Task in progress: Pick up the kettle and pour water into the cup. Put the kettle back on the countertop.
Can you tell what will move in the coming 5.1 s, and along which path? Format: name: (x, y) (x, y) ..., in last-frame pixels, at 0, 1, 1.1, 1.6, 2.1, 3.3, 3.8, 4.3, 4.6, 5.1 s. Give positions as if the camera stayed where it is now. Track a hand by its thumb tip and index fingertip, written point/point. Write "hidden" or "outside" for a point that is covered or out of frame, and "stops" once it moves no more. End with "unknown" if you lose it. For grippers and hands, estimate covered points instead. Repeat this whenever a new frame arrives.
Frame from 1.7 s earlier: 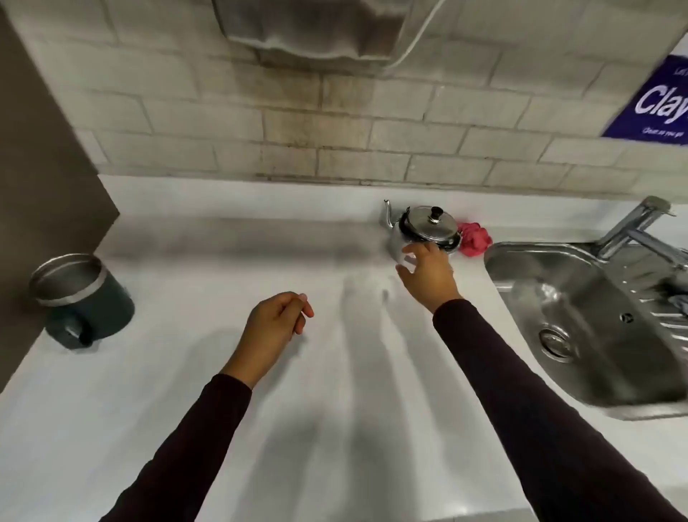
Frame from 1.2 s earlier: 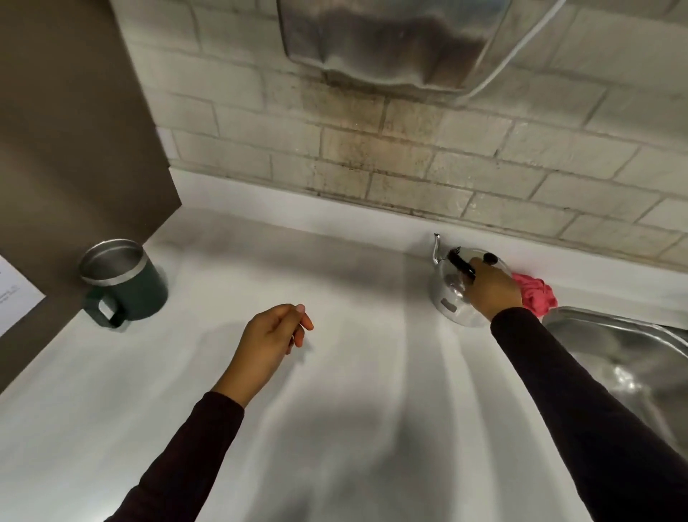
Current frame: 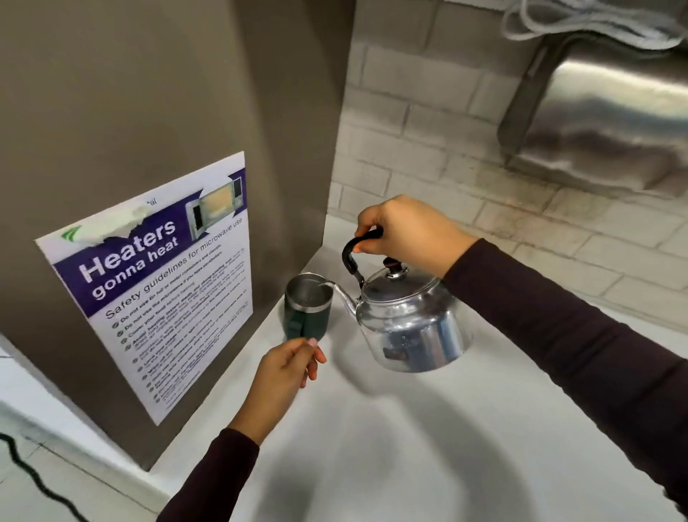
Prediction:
silver metal kettle: (411, 321) (420, 305) (421, 307) (425, 305) (424, 304) (507, 401) (642, 390) (623, 366) (621, 360) (597, 370)
left hand: (311, 337)/(324, 363) (311, 319)/(324, 343) (310, 318)/(323, 343) (310, 317)/(323, 340) (309, 313)/(323, 336) (424, 342)/(432, 368) (556, 380)/(565, 407) (598, 371)/(614, 398) (611, 377)/(629, 403) (610, 390)/(631, 418)
right hand: (354, 247)/(359, 241) (335, 247)/(350, 238) (334, 248)/(349, 238) (333, 247)/(348, 237) (333, 245)/(347, 233) (555, 330)/(586, 366) (668, 338)/outside (636, 330)/(657, 342) (624, 364)/(625, 366) (673, 402)/(667, 396)

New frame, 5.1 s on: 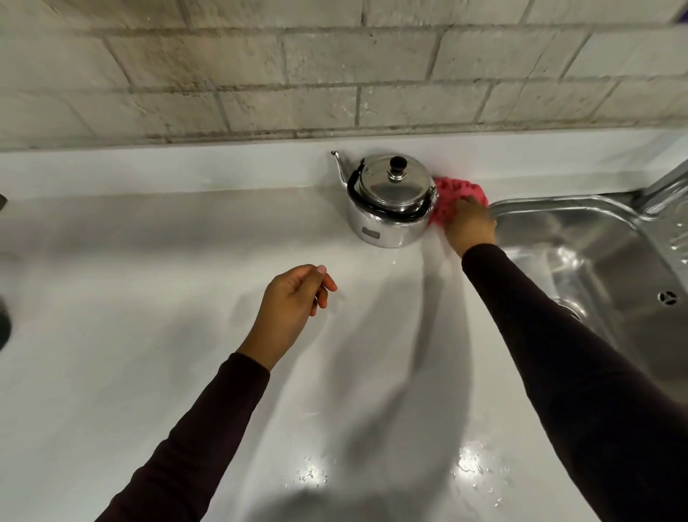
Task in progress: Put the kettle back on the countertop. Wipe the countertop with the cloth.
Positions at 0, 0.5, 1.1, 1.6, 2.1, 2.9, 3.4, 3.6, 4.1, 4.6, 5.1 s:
dark green mug with steel rim: (4, 324) (4, 324) (4, 324) outside outside outside outside outside outside stops
pink-red cloth: (457, 198) (436, 242) (225, 312) (157, 314) (140, 258) (89, 248) outside (51, 395) (105, 352) (105, 363) (316, 351)
left hand: (320, 264)/(335, 291) (223, 299)/(239, 328) outside outside outside outside outside outside outside outside (82, 357)/(84, 384)
right hand: (451, 218)/(451, 211) (421, 249)/(437, 245) (172, 347)/(176, 358) (72, 359)/(115, 309) (77, 259)/(82, 245) (29, 260)/(34, 248) outside (7, 450)/outside (32, 396)/(28, 364) (41, 413)/(41, 385) (273, 387)/(271, 362)

